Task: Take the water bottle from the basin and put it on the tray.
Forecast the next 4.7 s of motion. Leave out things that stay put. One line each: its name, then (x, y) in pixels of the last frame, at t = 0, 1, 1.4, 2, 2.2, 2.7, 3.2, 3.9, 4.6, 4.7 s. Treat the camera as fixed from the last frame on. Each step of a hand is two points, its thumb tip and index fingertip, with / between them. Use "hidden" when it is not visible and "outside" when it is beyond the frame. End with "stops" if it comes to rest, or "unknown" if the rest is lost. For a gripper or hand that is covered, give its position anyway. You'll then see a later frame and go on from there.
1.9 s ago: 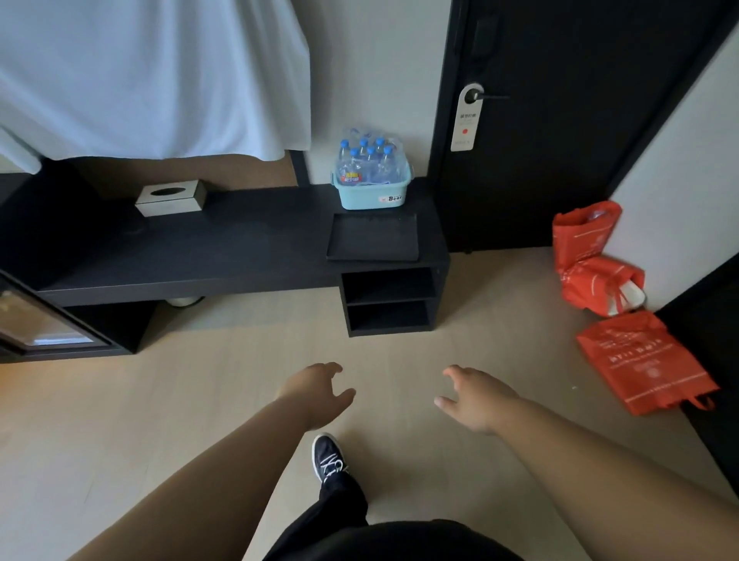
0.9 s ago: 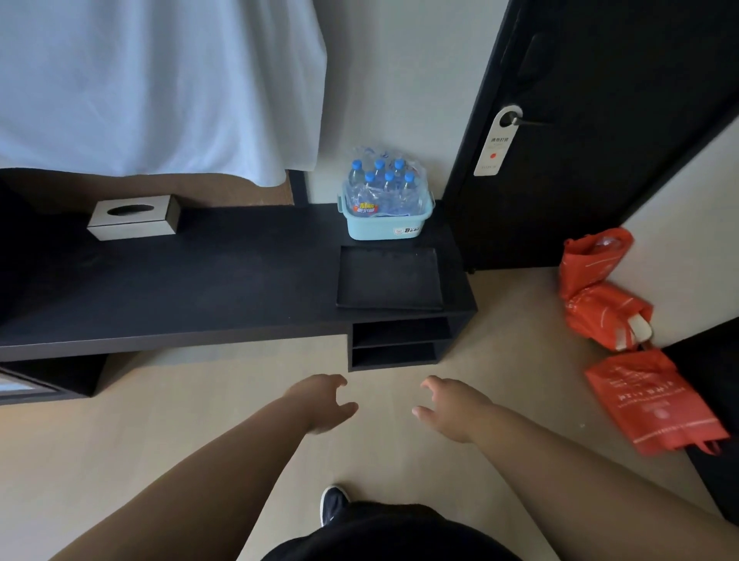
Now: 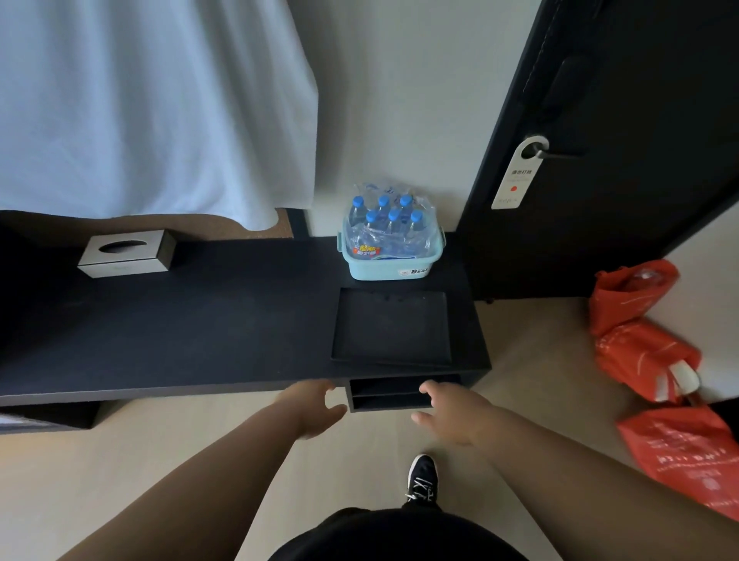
blue-capped water bottle: (371, 236) (371, 236) (371, 236) (371, 236) (371, 236) (371, 236) (372, 236) (373, 208) (368, 174) (366, 190)
blue-capped water bottle: (393, 236) (393, 236) (393, 236) (393, 236) (393, 236) (393, 236) (392, 234) (394, 208) (394, 172) (393, 185)
left hand: (344, 405)/(330, 384) (386, 336)/(368, 328) (366, 302)/(351, 301) (344, 252)/(335, 251) (344, 249)/(335, 248) (360, 216)/(353, 215) (372, 221)/(371, 220) (373, 197)/(372, 197) (375, 162)/(370, 159) (373, 175)/(368, 175)
right hand: (413, 411)/(422, 384) (450, 324)/(453, 309) (430, 300)/(435, 290) (390, 261)/(401, 257) (382, 257)/(393, 255) (391, 214)/(398, 210) (394, 221)/(395, 217) (391, 195)/(392, 192) (388, 162)/(393, 157) (385, 175)/(392, 170)

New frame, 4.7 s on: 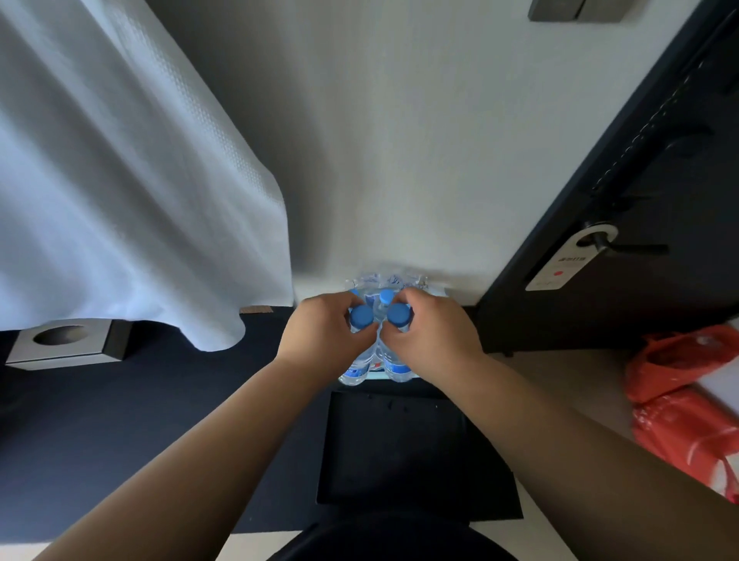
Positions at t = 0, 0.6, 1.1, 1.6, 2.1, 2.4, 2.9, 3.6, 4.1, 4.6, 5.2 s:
blue-capped water bottle: (358, 350) (340, 442) (335, 456) (335, 454) stops
blue-capped water bottle: (398, 349) (370, 448) (364, 461) stops
blue-capped water bottle: (353, 309) (353, 309) (353, 309) (353, 309) (353, 309) (353, 309) (353, 309) (364, 316) (367, 302) (376, 303) (390, 394)
blue-capped water bottle: (386, 301) (386, 301) (386, 301) (386, 301) (386, 301) (386, 301) (386, 301) (386, 324) (395, 304) (411, 307) (425, 400)
left hand: (369, 326)/(361, 322) (351, 408)/(340, 410) (351, 404)/(339, 407) (339, 407)/(331, 414) (334, 407)/(327, 408) (334, 357)/(326, 364) (348, 302)/(340, 295) (351, 312)/(356, 303) (369, 290)/(360, 286) (384, 279)/(370, 271) (404, 367)/(387, 365)
right hand: (387, 324)/(397, 319) (366, 422)/(369, 417) (364, 412)/(369, 412) (364, 412)/(374, 419) (360, 420)/(377, 412) (366, 377)/(377, 368) (382, 319)/(392, 309) (389, 323)/(388, 307) (394, 293)/(397, 285) (412, 283)/(422, 279) (416, 372)/(430, 369)

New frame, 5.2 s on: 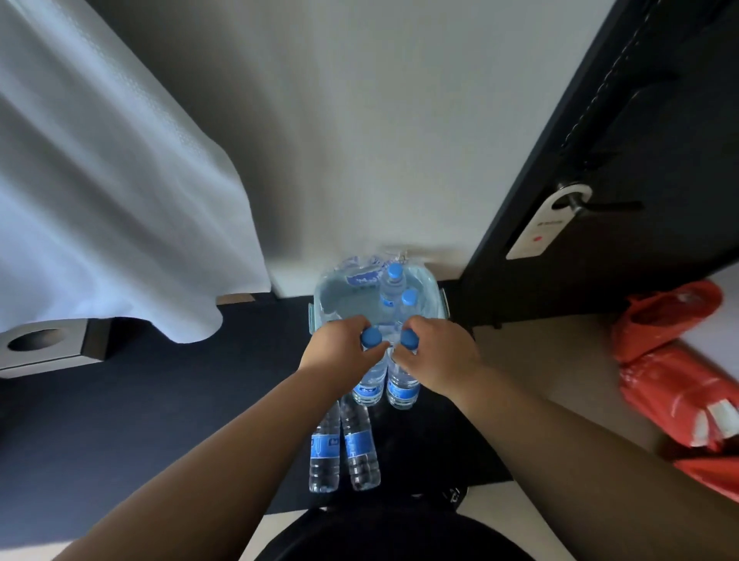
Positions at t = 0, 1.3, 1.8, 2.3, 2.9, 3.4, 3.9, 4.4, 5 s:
blue-capped water bottle: (369, 370) (383, 433) stops
blue-capped water bottle: (404, 372) (410, 431) (411, 427) (425, 416) stops
blue-capped water bottle: (393, 287) (393, 287) (393, 287) (393, 287) (393, 287) (386, 300) (377, 300) (364, 312) (368, 370)
blue-capped water bottle: (406, 308) (406, 308) (406, 308) (406, 308) (406, 308) (407, 313) (406, 303) (398, 312) (408, 365)
left hand: (382, 342)/(365, 341) (372, 406)/(370, 407) (378, 401)/(371, 400) (383, 330)/(372, 329) (391, 280)/(395, 260) (386, 287)/(389, 276) (382, 285)/(378, 278) (371, 302)/(365, 292) (375, 365)/(369, 352)
right hand: (394, 346)/(408, 342) (403, 394)/(413, 382) (406, 408)/(418, 396) (419, 321)/(430, 330) (404, 302)/(412, 287) (403, 300)/(411, 290) (404, 289)/(409, 284) (394, 301)/(402, 291) (405, 355)/(411, 345)

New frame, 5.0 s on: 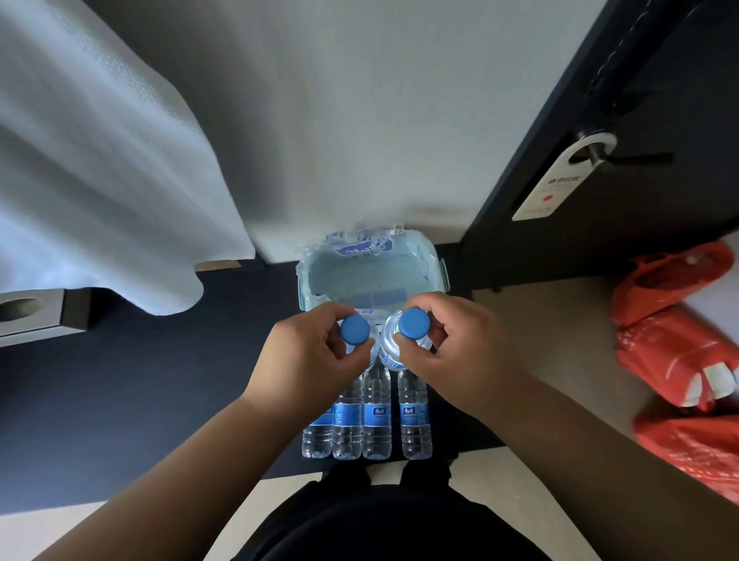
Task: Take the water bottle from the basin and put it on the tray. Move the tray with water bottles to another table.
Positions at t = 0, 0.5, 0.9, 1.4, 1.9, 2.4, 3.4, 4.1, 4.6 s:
black rectangular tray: (376, 401) (376, 401) (376, 401) (376, 401) (376, 401) (376, 401) (376, 401) (380, 400) (366, 387)
blue-capped water bottle: (320, 421) (320, 421) (320, 421) (320, 421) (320, 421) (320, 421) (320, 421) (321, 400) (294, 390)
blue-capped water bottle: (348, 408) (348, 408) (348, 408) (348, 408) (348, 408) (348, 408) (348, 408) (344, 409) (324, 393)
blue-capped water bottle: (376, 406) (376, 406) (376, 406) (376, 406) (376, 406) (376, 406) (376, 406) (388, 403) (373, 388)
blue-capped water bottle: (415, 406) (415, 406) (415, 406) (415, 406) (415, 406) (415, 406) (415, 406) (424, 385) (414, 378)
blue-capped water bottle: (358, 348) (365, 402) (365, 402) (361, 405) (364, 401) (365, 402) (365, 402) (367, 410) (350, 385)
blue-capped water bottle: (402, 344) (400, 400) (407, 409) (407, 405) (412, 400) (412, 400) (412, 400) (414, 405) (404, 387)
left hand: (366, 344)/(358, 330) (372, 381)/(365, 379) (378, 351)/(367, 354) (365, 349)/(354, 358) (365, 349)/(352, 362) (319, 413)/(306, 409) (331, 401)/(315, 410) (338, 397)/(301, 406) (317, 378)/(293, 389)
right hand: (399, 334)/(405, 323) (396, 384)/(401, 379) (399, 378)/(407, 381) (407, 361)/(415, 366) (416, 397)/(424, 400) (439, 399)/(452, 402) (426, 396)/(438, 404) (424, 382)/(449, 393) (417, 369)/(448, 370)

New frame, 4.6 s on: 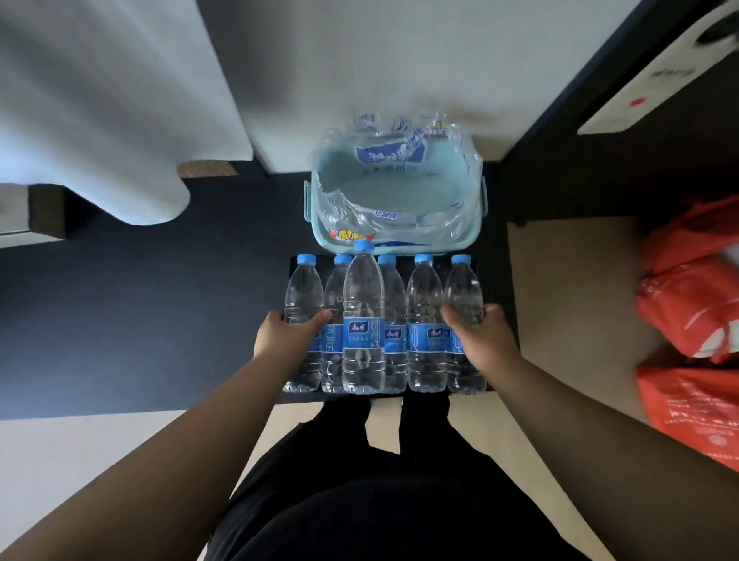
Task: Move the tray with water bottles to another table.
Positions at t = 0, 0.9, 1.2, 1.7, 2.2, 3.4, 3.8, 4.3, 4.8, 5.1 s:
black rectangular tray: (385, 325) (368, 325) (361, 356) (245, 439) outside outside outside outside outside outside
blue-capped water bottle: (304, 326) (257, 365) (251, 420) (130, 552) outside outside outside outside outside outside
blue-capped water bottle: (335, 327) (306, 339) (298, 379) (191, 481) outside outside outside outside outside outside
blue-capped water bottle: (394, 327) (382, 330) (371, 359) (248, 447) outside outside outside outside outside outside
blue-capped water bottle: (464, 326) (473, 318) (463, 332) (320, 406) outside outside outside outside outside outside
blue-capped water bottle: (364, 320) (341, 324) (328, 354) (207, 450) outside outside outside outside outside outside
blue-capped water bottle: (426, 326) (424, 317) (411, 336) (285, 411) outside outside outside outside outside outside
left hand: (328, 311)/(299, 320) (291, 323)/(262, 339) (278, 372)/(267, 397) (137, 506)/(157, 506) outside outside outside outside outside outside
right hand: (442, 308)/(474, 311) (440, 288)/(462, 283) (423, 303)/(452, 277) (286, 371)/(325, 328) (41, 542)/(103, 470) outside outside outside outside outside

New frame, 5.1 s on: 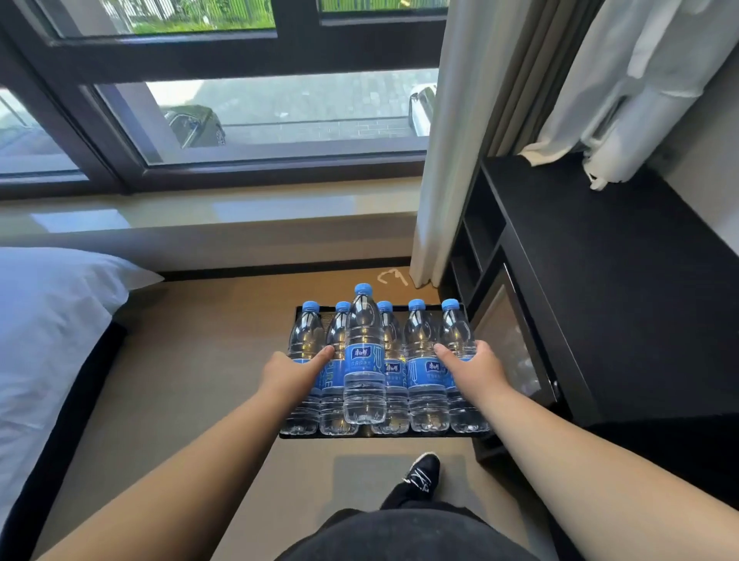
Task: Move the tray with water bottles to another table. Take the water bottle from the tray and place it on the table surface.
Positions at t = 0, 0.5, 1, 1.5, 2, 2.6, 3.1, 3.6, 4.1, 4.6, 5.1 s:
black rectangular tray: (383, 371) (426, 286) (456, 236) (488, 225) (530, 237) (563, 251) stops
blue-capped water bottle: (305, 369) (361, 277) (405, 211) (460, 181) (509, 186) (548, 195) (556, 197) (552, 198) stops
blue-capped water bottle: (337, 370) (389, 277) (426, 216) (471, 191) (520, 198) (556, 208) stops
blue-capped water bottle: (393, 369) (441, 271) (469, 215) (497, 200) (543, 211) (581, 224) stops
blue-capped water bottle: (461, 367) (496, 282) (517, 248) (531, 261) (569, 283) (598, 300) stops
blue-capped water bottle: (364, 356) (417, 262) (451, 207) (492, 190) (539, 199) (577, 210) stops
blue-capped water bottle: (425, 368) (469, 269) (492, 219) (513, 213) (557, 227) (594, 242) (596, 246) (590, 243) stops
left hand: (332, 349)/(301, 368) (393, 254)/(362, 273) (433, 192)/(408, 207) (483, 176)/(460, 181) (531, 185)/(508, 196) (572, 197)/(546, 207) (576, 202)/(547, 203) (568, 200)/(549, 198) (572, 197)/(557, 195) (597, 197)/(573, 194) (603, 193)/(590, 193)
right hand: (435, 345)/(462, 346) (476, 261)/(494, 267) (504, 223)/(524, 240) (531, 227)/(541, 251) (584, 243)/(584, 269) (615, 263)/(616, 287) (616, 266)/(625, 298) (613, 270)/(620, 303) (625, 247)/(645, 265) (636, 211)/(628, 229) (620, 202)/(611, 219)

